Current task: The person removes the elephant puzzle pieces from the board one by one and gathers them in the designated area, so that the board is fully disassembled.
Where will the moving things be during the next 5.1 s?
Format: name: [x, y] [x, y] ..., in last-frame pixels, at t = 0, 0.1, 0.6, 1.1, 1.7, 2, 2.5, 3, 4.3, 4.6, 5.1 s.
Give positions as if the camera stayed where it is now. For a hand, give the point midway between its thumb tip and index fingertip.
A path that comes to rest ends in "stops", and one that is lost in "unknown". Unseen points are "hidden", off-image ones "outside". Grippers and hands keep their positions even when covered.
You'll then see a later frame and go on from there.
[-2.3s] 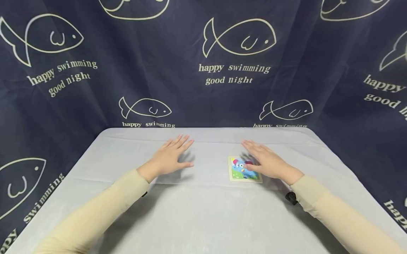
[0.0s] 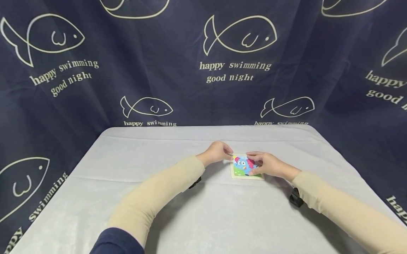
yellow and pink puzzle piece: [236, 159] [236, 159] [236, 159] [236, 159] [236, 159] [236, 159] [236, 158] [236, 157] [226, 136] [220, 133] [207, 132]
left hand: [236, 157] [236, 158] [238, 160] [238, 160] [237, 160] [238, 160] [238, 159] [238, 158] [229, 136] [222, 134] [209, 133]

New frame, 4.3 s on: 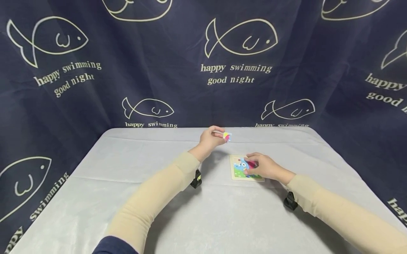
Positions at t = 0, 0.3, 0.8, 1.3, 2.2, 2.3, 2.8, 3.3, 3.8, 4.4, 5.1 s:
yellow and pink puzzle piece: [227, 137] [221, 135] [208, 134] [197, 134] [186, 138] [185, 138] [180, 139] [178, 143] [178, 146] [177, 147] [174, 147]
left hand: [229, 137] [223, 135] [210, 135] [198, 134] [187, 138] [186, 138] [182, 140] [180, 143] [180, 146] [178, 147] [177, 149]

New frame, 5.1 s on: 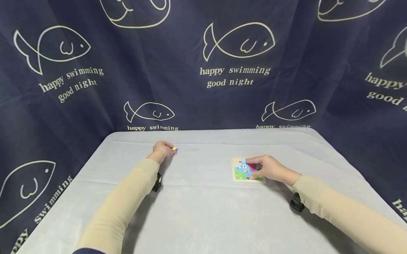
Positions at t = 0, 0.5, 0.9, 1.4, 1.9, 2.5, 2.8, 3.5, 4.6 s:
left hand: [177, 151] [177, 151] [177, 151] [175, 146] [187, 145] [195, 147] [199, 148] [211, 153] [228, 158]

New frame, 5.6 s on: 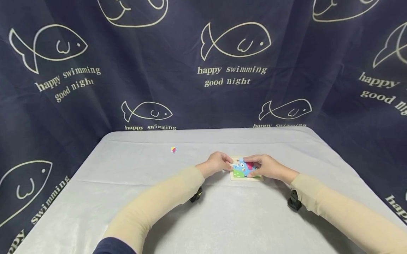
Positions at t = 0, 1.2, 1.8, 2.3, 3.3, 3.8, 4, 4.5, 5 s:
light blue puzzle piece: [237, 167] [237, 165] [237, 165] [237, 163] [233, 162] [229, 162] [225, 160] [219, 156] [213, 153]
left hand: [237, 167] [237, 166] [237, 165] [237, 165] [234, 161] [229, 160] [225, 159] [219, 155] [212, 152]

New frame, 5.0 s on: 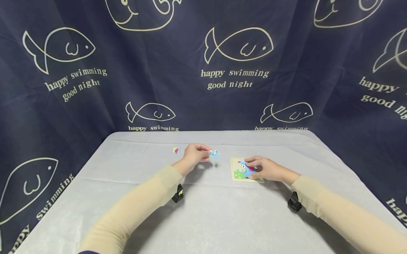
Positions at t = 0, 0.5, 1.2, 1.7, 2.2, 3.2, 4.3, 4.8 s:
light blue puzzle piece: [215, 154] [208, 151] [192, 148] [184, 151] [179, 153] [175, 159] stops
left hand: [214, 153] [208, 149] [191, 146] [183, 149] [178, 152] [175, 158] [173, 157] [176, 154]

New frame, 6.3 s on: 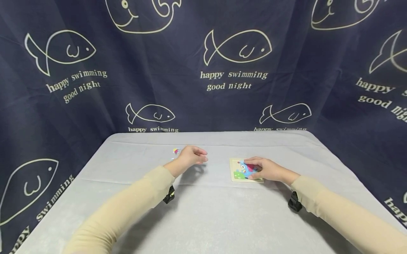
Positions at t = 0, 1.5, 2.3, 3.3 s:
left hand: [211, 157] [238, 171] [241, 175] [240, 170]

